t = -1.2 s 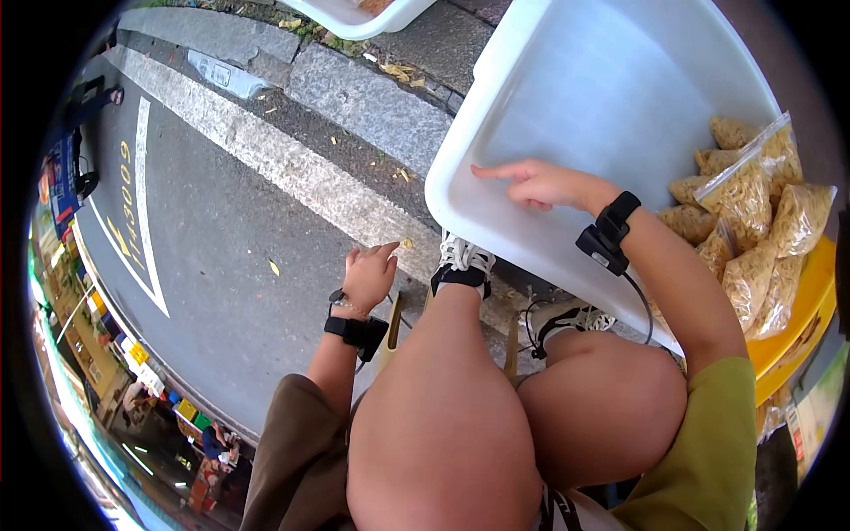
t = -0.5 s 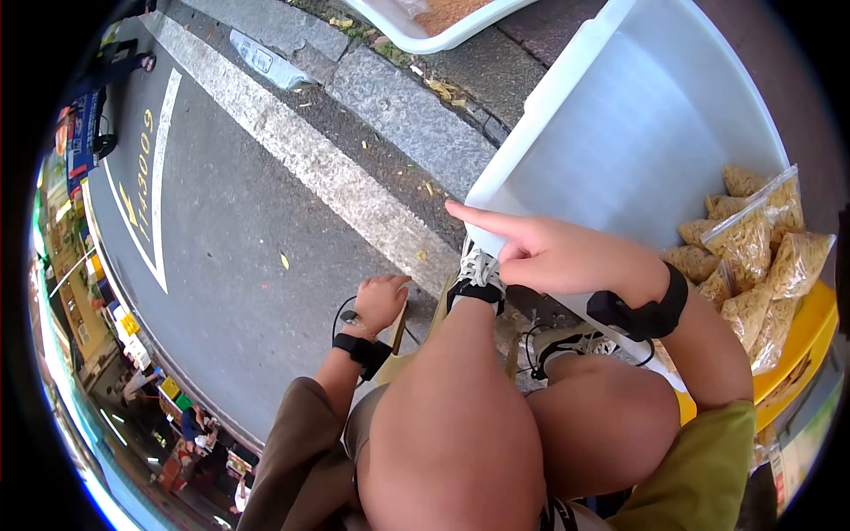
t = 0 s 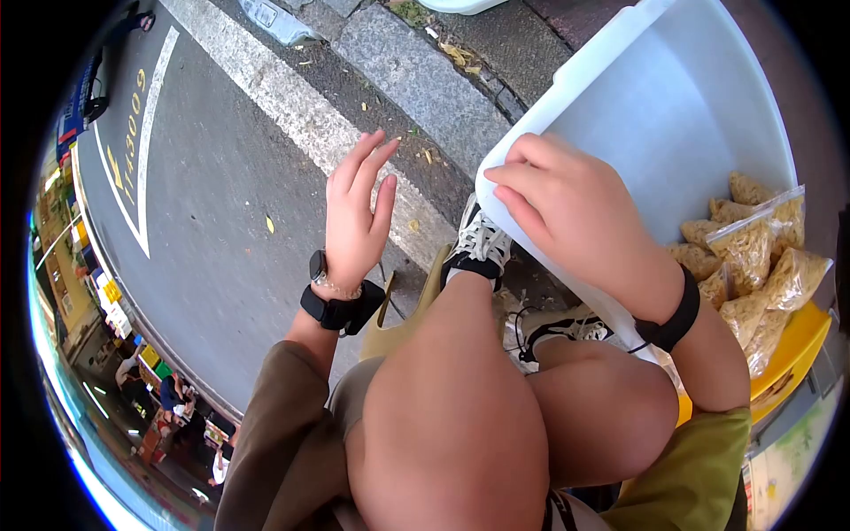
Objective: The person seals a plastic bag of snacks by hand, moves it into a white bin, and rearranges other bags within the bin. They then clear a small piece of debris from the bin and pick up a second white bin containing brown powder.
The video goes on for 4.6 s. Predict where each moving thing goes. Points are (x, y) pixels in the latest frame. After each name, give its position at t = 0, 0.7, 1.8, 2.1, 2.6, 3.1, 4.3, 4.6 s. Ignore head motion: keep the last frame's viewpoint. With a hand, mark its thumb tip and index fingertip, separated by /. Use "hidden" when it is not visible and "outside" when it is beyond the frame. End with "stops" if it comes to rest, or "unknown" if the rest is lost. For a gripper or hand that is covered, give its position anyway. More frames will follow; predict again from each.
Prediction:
white bin of brown powder: (462, 4) (462, 4) (462, 4) (462, 4) (462, 4) (462, 4) outside outside
empty clear plastic bag: hidden hidden hidden hidden outside outside outside (384, 3)
left hand: (395, 173)/(398, 143) (443, 184)/(448, 145) (398, 153)/(388, 140) (385, 115)/(391, 102) (515, 216)/(505, 119) (378, 135)/(363, 121) outside (413, 52)/(413, 59)
right hand: (506, 188)/(512, 185) (504, 108)/(484, 74) (582, 160)/(570, 139) (575, 188)/(547, 157) (505, 193)/(497, 193) (404, 140)/(367, 117) (489, 5)/(496, 18) (498, 16)/(526, 11)

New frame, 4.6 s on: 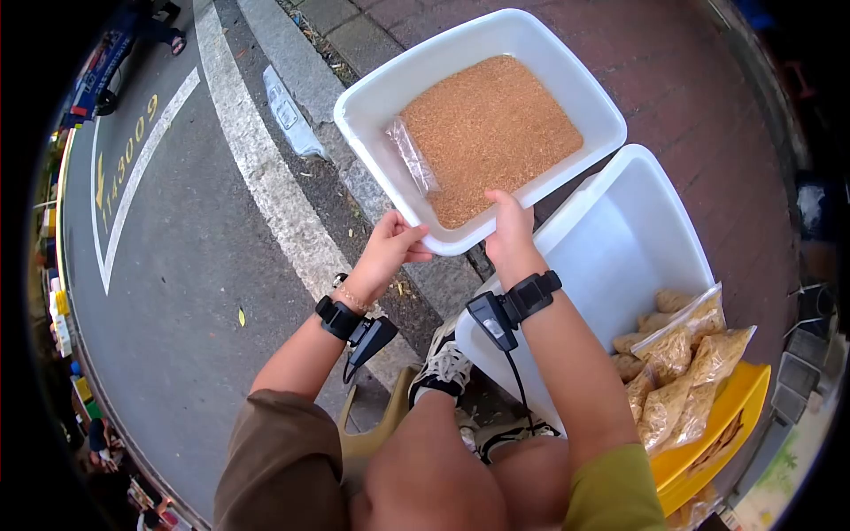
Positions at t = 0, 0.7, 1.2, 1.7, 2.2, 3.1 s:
white bin of brown powder: (481, 130) (474, 118) (635, 296) (634, 336) (626, 320) (654, 327)
empty clear plastic bag: (401, 159) (333, 187) (489, 357) (524, 409) (318, 206) (594, 385)
left hand: (424, 219)/(420, 222) (392, 258)/(339, 196) (482, 402)/(490, 375) (503, 439)/(503, 430) (328, 337)/(377, 339) (579, 445)/(588, 427)
right hand: (486, 193)/(504, 183) (524, 229)/(533, 203) (646, 414)/(656, 367) (630, 434)/(635, 402) (632, 420)/(639, 387) (633, 438)/(668, 390)

